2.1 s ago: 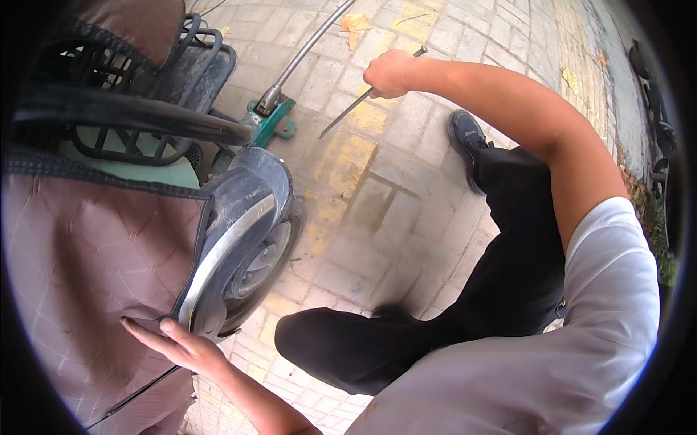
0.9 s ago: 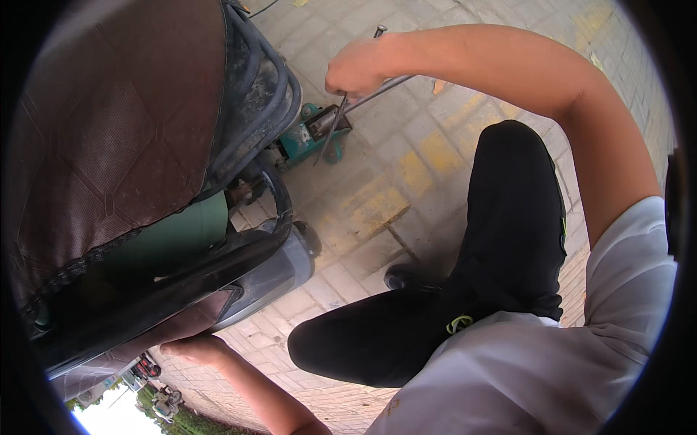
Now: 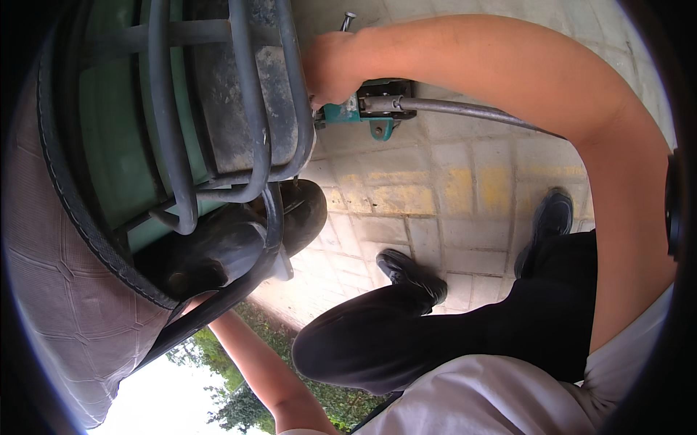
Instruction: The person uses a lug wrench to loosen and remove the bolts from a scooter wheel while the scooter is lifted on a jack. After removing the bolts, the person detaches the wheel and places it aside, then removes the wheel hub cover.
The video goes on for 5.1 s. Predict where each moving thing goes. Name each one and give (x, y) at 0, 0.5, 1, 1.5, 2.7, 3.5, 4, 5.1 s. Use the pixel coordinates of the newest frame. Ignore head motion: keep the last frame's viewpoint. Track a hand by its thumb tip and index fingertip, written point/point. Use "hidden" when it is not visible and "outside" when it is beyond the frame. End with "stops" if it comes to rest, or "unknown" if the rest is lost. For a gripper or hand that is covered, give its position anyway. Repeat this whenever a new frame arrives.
long twisted steel rod with flat head: (332, 60) (306, 49) (330, 89) (356, 136) (378, 211) (375, 226) (365, 219) (381, 210)
left hand: (180, 270)/(177, 260) (178, 286)/(180, 274) (181, 288)/(186, 278) (181, 285)/(187, 278) (196, 282)/(203, 278) (205, 290)/(207, 281) (380, 238)/(373, 189) (382, 231)/(381, 199)
right hand: (316, 108)/(319, 91) (293, 123)/(290, 106) (282, 130)/(252, 117) (353, 152)/(358, 146) (384, 215)/(391, 217) (373, 231)/(384, 236) (377, 227)/(380, 230) (533, 272)/(534, 277)

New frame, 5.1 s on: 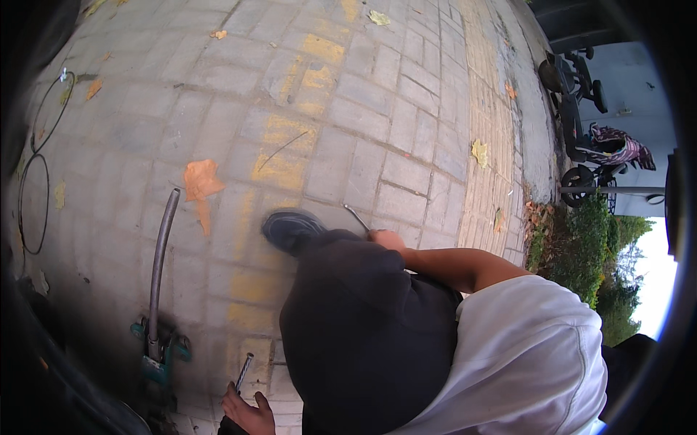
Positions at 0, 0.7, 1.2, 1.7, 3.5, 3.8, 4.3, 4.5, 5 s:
long twisted steel rod with flat head: (239, 386) (237, 387) (236, 382) (238, 386) (248, 426) (249, 428) (247, 428) (246, 429) (253, 432)
thin flat steel tire lever: (368, 231) (359, 222) (381, 238) (377, 193) (213, 408) (218, 408) (188, 412) (192, 420) (203, 386)
left hand: (259, 392)/(229, 383) (260, 397)/(230, 385) (260, 394)/(228, 384) (263, 391)/(234, 379) (253, 410)/(247, 419) (257, 413)/(248, 421) (254, 414)/(245, 422) (254, 414)/(247, 423) (255, 414)/(257, 427)
right hand: (363, 245)/(373, 241) (374, 261)/(383, 258) (386, 245)/(398, 245) (400, 217)/(404, 212) (210, 401)/(214, 397) (219, 404)/(222, 401) (187, 409)/(181, 404) (183, 415)/(176, 413) (204, 384)/(206, 377)

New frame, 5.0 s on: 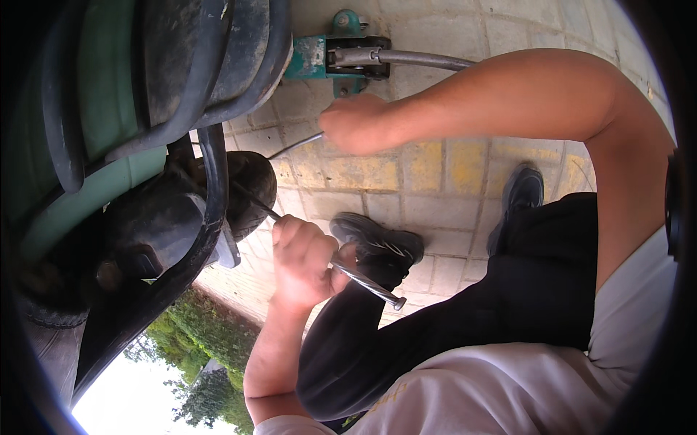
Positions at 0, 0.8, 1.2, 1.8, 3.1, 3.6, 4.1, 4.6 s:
long twisted steel rod with flat head: (316, 249) (301, 275) (375, 249) (357, 228) (418, 148) hidden hidden hidden
thin flat steel tire lever: (321, 135) (258, 129) (330, 123) (355, 228) (406, 151) hidden hidden hidden
worn black scooter tire: (248, 192) (248, 192) (248, 192) (248, 192) (248, 192) (248, 192) (213, 187) (208, 187)
left hand: (350, 246)/(330, 254) (348, 284)/(329, 299) (411, 255)/(391, 249) (383, 232)/(375, 225) (245, 246)/(242, 224) (184, 193)/(189, 179) (179, 156)/(191, 138) (166, 160)/(177, 140)
right hand: (328, 137)/(337, 136) (273, 116)/(269, 112) (343, 124)/(360, 123) (375, 236)/(388, 226) (425, 186)/(432, 181) (320, 164)/(328, 143) (282, 179)/(282, 149) (284, 171)/(291, 139)

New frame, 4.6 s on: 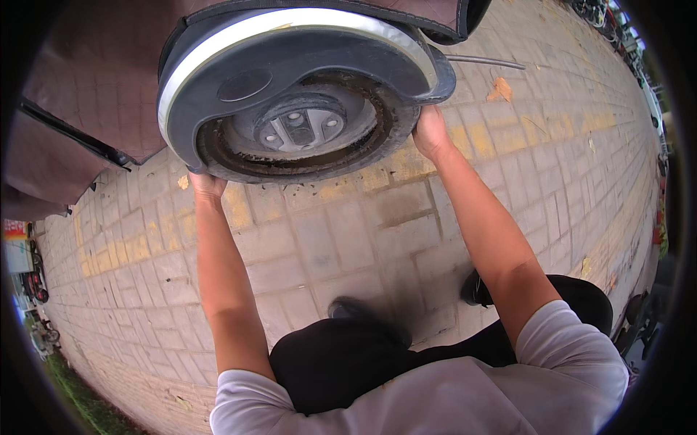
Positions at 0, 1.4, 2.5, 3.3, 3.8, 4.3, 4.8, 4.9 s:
worn black scooter tire: (305, 128) (311, 126) (315, 123) (312, 129) (305, 128) (307, 133) (287, 140) (285, 144)
left hand: (193, 143)/(211, 131) (250, 99)/(246, 9) (222, 94)/outside (288, 199)/(303, 192) (274, 167)/(289, 148) (272, 175)/(288, 153) (275, 175)/(285, 159) (275, 177)/(284, 161)
right hand: (419, 88)/(403, 87) (446, 84)/(430, 93) (405, 71)/(398, 59) (410, 79)/(399, 75) (409, 75)/(396, 70) (406, 68)/(392, 69) (474, 182)/(477, 176) (468, 182)/(472, 177)

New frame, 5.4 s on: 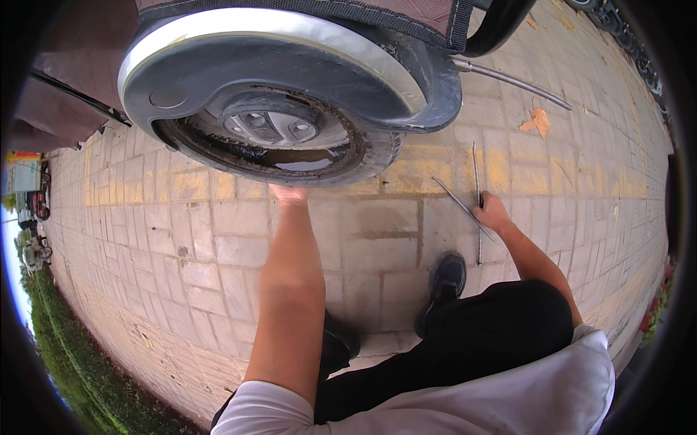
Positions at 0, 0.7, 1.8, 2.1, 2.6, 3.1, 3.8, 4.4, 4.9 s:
long twisted steel rod with flat head: (479, 202) (470, 131) hidden hidden hidden hidden hidden hidden (457, 141)
worn black scooter tire: (278, 134) (280, 127) (303, 120) (302, 124) (298, 127) (303, 131) (298, 130) (308, 102) (275, 130)
left hand: (266, 159)/(282, 142) (258, 164)/(280, 131) (281, 157)/(305, 133) (286, 158)/(308, 129) (288, 158)/(306, 134) (291, 159)/(312, 131) (291, 159)/(316, 133) (292, 156)/(316, 125) (269, 199)/(278, 192)
right hand: (478, 207)/(483, 201) (475, 140)/(469, 130) unknown

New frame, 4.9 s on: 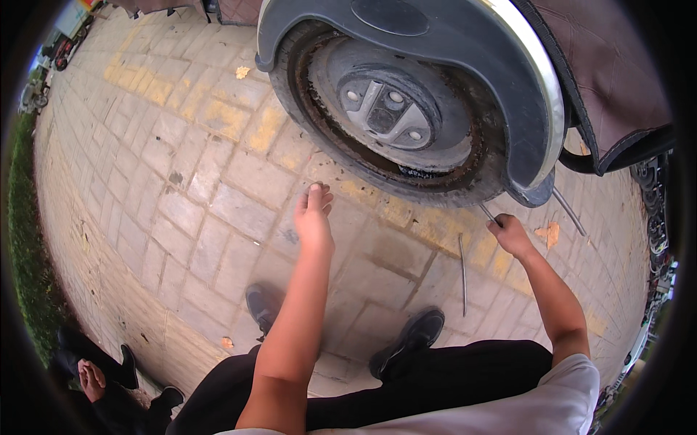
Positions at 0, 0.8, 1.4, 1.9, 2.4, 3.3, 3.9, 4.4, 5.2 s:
long twisted steel rod with flat head: (492, 216) (492, 276) (477, 267) (456, 268) (457, 253) (456, 258) (478, 226) (508, 269) (473, 304)
round grey and silver hub cover: (387, 109) (381, 105) (381, 106) (378, 109) (379, 98) (378, 113) (371, 113) (366, 244) (492, 271)
left hand: (316, 178)/(321, 176) (420, 107)/(332, 57) (419, 117)/(343, 63) (426, 126)/(337, 64) (425, 118)/(342, 59) (380, 97)/(329, 71) (373, 96)/(340, 84) (382, 236)/(362, 210) (366, 160)/(370, 168)
right hand: (489, 223)/(494, 224) (494, 294)/(488, 285) (475, 264)/(462, 262) (452, 260)/(441, 259) (452, 251)/(446, 254) (454, 249)/(448, 261) (473, 229)/(470, 235) (511, 277)/(506, 277) (473, 307)/(473, 312)

